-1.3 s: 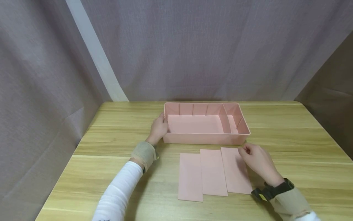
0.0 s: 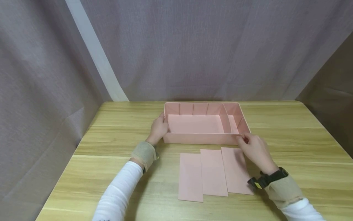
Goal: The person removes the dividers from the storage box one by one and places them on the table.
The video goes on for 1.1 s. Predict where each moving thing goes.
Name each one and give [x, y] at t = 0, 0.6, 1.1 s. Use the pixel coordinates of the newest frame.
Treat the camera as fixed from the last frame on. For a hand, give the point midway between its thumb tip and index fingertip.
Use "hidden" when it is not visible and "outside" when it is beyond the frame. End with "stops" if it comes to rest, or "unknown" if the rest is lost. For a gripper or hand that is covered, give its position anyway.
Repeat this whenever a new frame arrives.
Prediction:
right hand: [246, 140] [242, 134] [240, 130]

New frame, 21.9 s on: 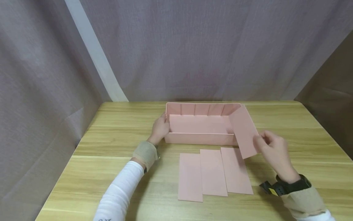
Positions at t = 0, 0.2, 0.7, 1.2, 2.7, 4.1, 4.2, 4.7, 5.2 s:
pink plastic divider: [244, 131] [245, 132] [248, 135] [249, 138] [259, 143] [262, 154] [262, 154] [261, 158] [259, 162]
right hand: [262, 138] [263, 140] [265, 142] [266, 145] [277, 151] [281, 162] [281, 163] [280, 166] [278, 167]

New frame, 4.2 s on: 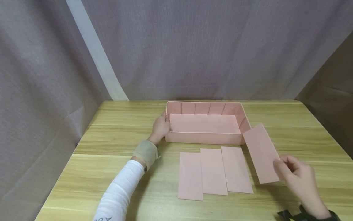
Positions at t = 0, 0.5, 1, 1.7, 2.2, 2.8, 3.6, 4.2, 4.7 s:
pink plastic divider: [262, 153] [262, 157] [259, 161] [259, 162] [259, 164] [260, 165] [260, 167] [261, 168] [261, 169]
right hand: [281, 162] [280, 165] [278, 166] [276, 166] [276, 167] [279, 172] [280, 176] [280, 178] [279, 179]

